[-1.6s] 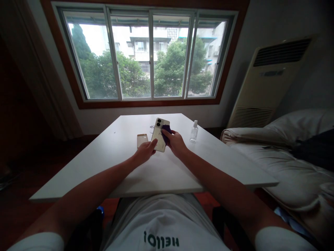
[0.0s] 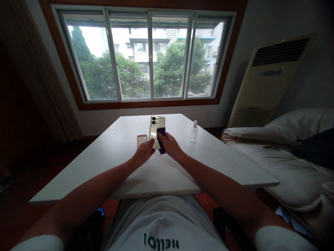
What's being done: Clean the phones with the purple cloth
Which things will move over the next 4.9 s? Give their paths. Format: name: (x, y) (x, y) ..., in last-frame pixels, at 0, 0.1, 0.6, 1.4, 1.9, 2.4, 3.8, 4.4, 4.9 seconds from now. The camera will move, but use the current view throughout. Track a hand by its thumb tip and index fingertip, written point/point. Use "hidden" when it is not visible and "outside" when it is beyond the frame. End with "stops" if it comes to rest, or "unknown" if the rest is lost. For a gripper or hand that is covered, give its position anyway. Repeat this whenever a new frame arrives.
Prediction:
cream-colored smartphone: (157, 133) (157, 134) (162, 137) (165, 137) (163, 141) (161, 142) (162, 143) stops
purple cloth: (161, 139) (162, 139) (166, 134) (171, 132) (166, 136) (163, 136) (163, 136) (166, 136) (166, 136)
left hand: (155, 137)/(154, 149) (156, 139)/(155, 151) (162, 150)/(159, 160) (162, 157)/(157, 133) (160, 161)/(162, 145) (161, 164)/(160, 148) (162, 165)/(160, 153) (162, 165)/(157, 156) (163, 166)/(158, 158)
right hand: (159, 134)/(159, 137) (160, 132)/(160, 137) (165, 128)/(164, 134) (170, 126)/(168, 132) (164, 130)/(163, 134) (162, 133)/(160, 135) (161, 134)/(161, 136) (164, 131)/(162, 136) (165, 129)/(163, 135)

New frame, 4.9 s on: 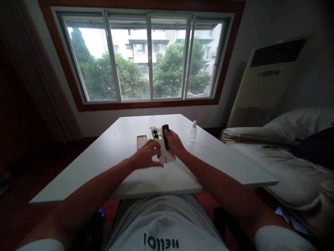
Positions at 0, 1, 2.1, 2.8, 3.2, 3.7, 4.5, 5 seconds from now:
cream-colored smartphone: (163, 145) (157, 139) (150, 132) (152, 134) (151, 139) (154, 139) (157, 145) (154, 146)
purple cloth: (166, 136) (161, 136) (159, 139) (162, 137) (161, 138) (160, 135) (157, 138) (155, 139)
clear phone case: (142, 141) (142, 141) (142, 141) (142, 141) (142, 141) (143, 144) (151, 148) (152, 155)
left hand: (163, 166)/(158, 158) (159, 159)/(154, 150) (156, 149)/(148, 144) (143, 133)/(140, 132) (137, 127)/(136, 129) (140, 139)/(140, 139) (148, 143)/(144, 148) (149, 142)/(147, 138)
right hand: (165, 130)/(163, 135) (158, 136)/(158, 136) (158, 137)/(156, 137) (160, 134)/(159, 137) (158, 137)/(158, 140) (160, 137)/(162, 142) (159, 140)/(161, 143) (158, 142)/(159, 143)

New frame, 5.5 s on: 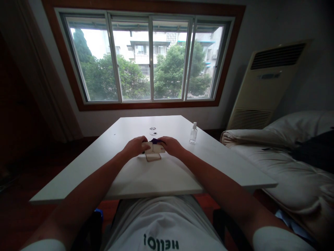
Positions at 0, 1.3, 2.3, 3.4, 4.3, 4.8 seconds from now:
purple cloth: (155, 141) (149, 146) (156, 145) (149, 147) (161, 145) (158, 146)
right hand: (159, 142)/(156, 141) (153, 146)/(148, 141) (159, 143)/(156, 142) (148, 146)/(150, 146) (162, 144)/(159, 143) (160, 145)/(156, 144)

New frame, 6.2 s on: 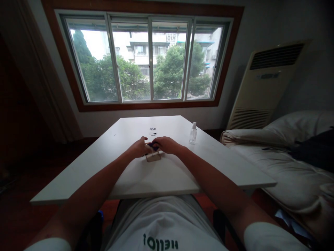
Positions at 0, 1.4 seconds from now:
purple cloth: (154, 146) (160, 136)
left hand: (152, 151)/(148, 140) (154, 147)/(152, 145)
right hand: (155, 145)/(153, 145) (161, 134)/(160, 130)

